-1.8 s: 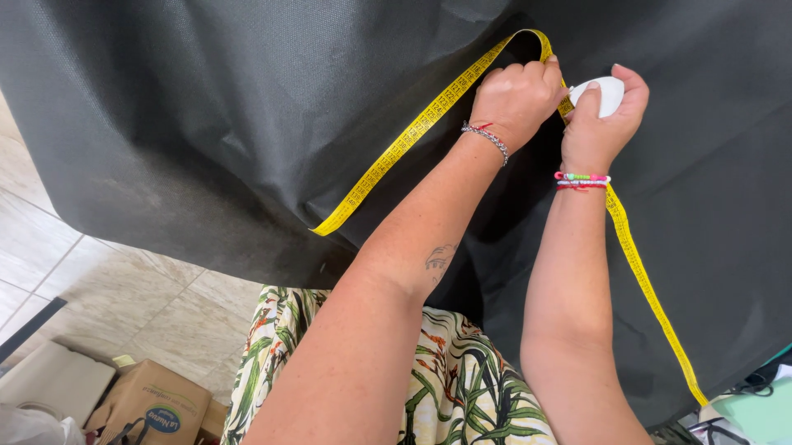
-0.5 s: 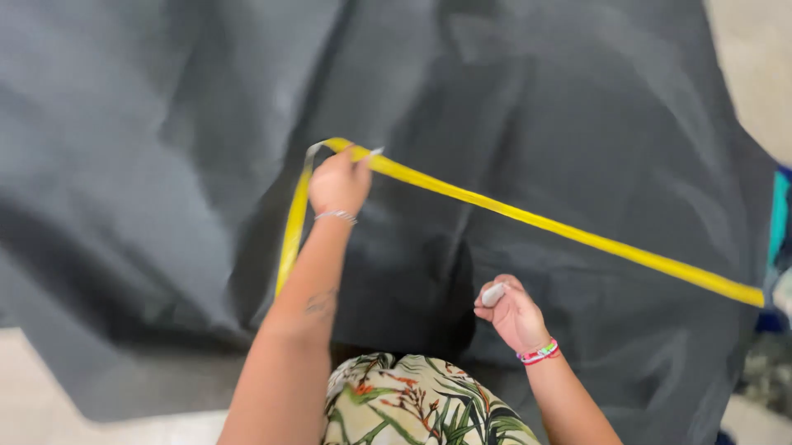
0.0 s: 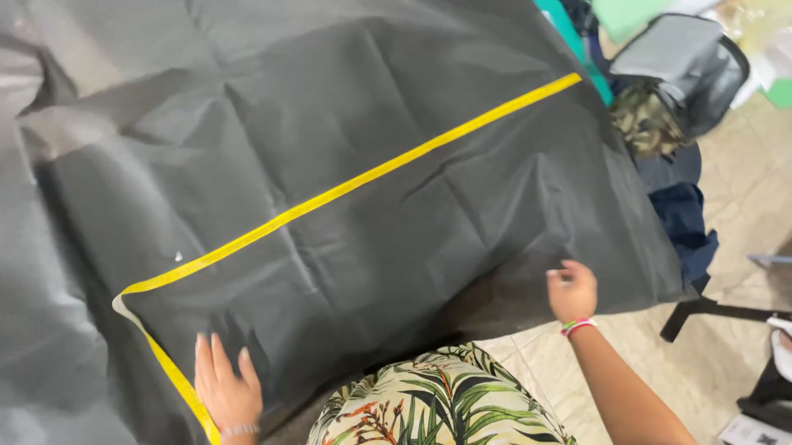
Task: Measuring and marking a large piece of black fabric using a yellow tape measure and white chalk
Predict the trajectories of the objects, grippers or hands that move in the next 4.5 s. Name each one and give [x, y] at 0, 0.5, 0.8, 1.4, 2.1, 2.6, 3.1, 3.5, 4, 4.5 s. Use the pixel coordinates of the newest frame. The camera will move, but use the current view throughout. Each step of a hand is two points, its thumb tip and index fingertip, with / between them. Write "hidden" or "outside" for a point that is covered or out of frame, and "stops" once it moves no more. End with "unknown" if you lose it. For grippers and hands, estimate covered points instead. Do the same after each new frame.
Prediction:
large black fabric sheet: [297, 185] [314, 222] [318, 281] [398, 413] outside [373, 437] [346, 350] [346, 282] [352, 216] [360, 191]
right hand: [553, 271]/[563, 263] [628, 310]/[619, 314] [635, 336]/[632, 320] [734, 362]/[739, 376] [742, 429]/[748, 439] [680, 429]/[663, 398] [625, 375]/[626, 377] [562, 376]/[555, 367] [550, 303]/[552, 308] [632, 186]/[636, 194]

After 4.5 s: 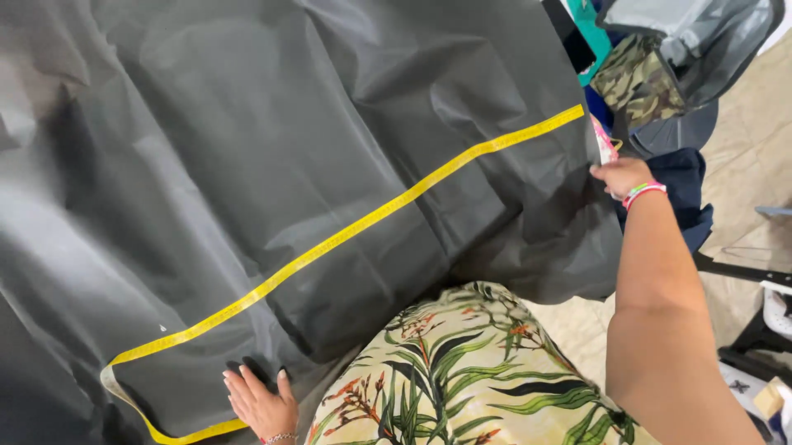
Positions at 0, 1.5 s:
large black fabric sheet: [278, 192] [306, 152]
left hand: [282, 374]/[240, 370] [301, 342]/[258, 337]
right hand: [593, 169]/[599, 177] [590, 101]/[614, 101]

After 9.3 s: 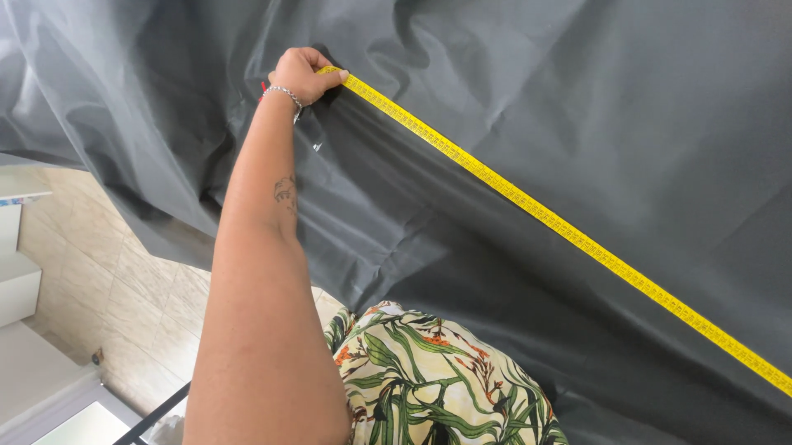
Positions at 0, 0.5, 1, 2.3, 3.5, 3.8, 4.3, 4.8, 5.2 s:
yellow tape measure: [507, 189] [514, 183] [544, 158] [594, 171] [596, 171] [595, 168] [593, 166] [597, 163] [600, 164]
left hand: [348, 76]/[332, 79] [350, 69]/[331, 73] [375, 46]/[356, 50] [434, 71]/[420, 74] [436, 67]/[425, 67] [436, 66]/[424, 67] [435, 67]/[420, 61] [435, 69]/[421, 65] [435, 71]/[421, 69]

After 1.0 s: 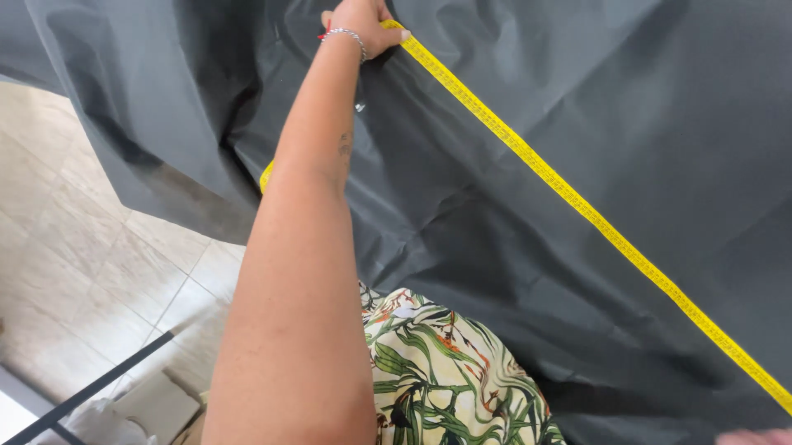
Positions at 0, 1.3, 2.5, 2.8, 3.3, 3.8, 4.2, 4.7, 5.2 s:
yellow tape measure: [544, 173] [590, 191] [592, 192] [592, 190] [590, 187] [594, 185] [597, 187] [600, 191] [597, 168]
white tailor's chalk: hidden [468, 88] [470, 85] [468, 84] [471, 83] [472, 81] [476, 81] [476, 87] [483, 100]
left hand: [408, 36]/[388, 37] [463, 73]/[449, 74] [465, 70]/[455, 68] [466, 69]/[454, 68] [464, 69]/[452, 61] [464, 71]/[452, 65] [464, 73]/[452, 69] [469, 69]/[459, 65] [430, 62]/[419, 67]
right hand: [771, 420]/[782, 402] [459, 87]/[466, 73] [461, 84]/[469, 72] [460, 83]/[466, 71] [463, 79]/[471, 69] [464, 77]/[471, 68] [468, 77]/[474, 68] [466, 89]/[470, 76] [467, 91]/[494, 81]

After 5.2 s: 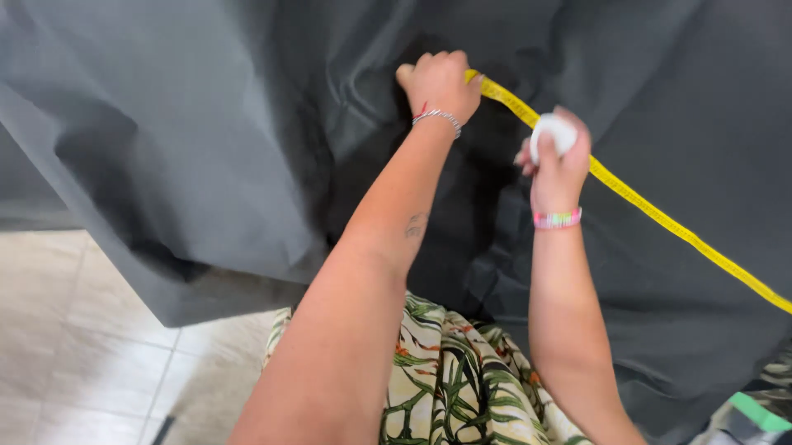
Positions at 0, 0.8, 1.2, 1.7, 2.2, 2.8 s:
large black fabric sheet: [483, 148] [483, 148] [499, 150] [485, 197] [453, 188] [454, 210]
yellow tape measure: [594, 167] [527, 123] stops
white tailor's chalk: [553, 135] hidden hidden hidden hidden [468, 430]
left hand: [476, 76]/[462, 79] [296, 297]/[297, 243] [286, 311]/[290, 283] [259, 261]/[258, 261] [228, 270]/[234, 273] [250, 315]/[266, 282]
right hand: [545, 129]/[558, 113] [454, 373]/[452, 379] [517, 426]/[504, 430] [508, 427]/[497, 433] [507, 440]/outside [469, 422]/[478, 431]

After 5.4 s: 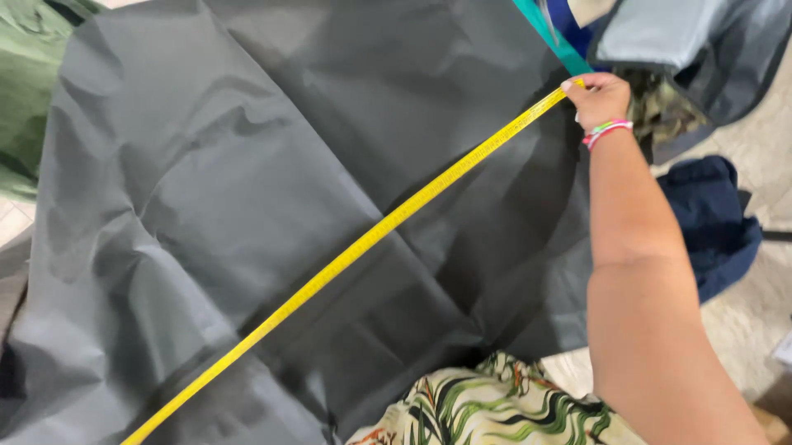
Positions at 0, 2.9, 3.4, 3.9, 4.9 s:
yellow tape measure: [322, 278] [290, 339] [296, 328] [290, 290] [262, 300]
white tailor's chalk: [578, 117] hidden hidden hidden [143, 396]
left hand: [54, 417]/[71, 407] outside [152, 436]/outside [138, 403]/[136, 415] [160, 355]/[165, 357]

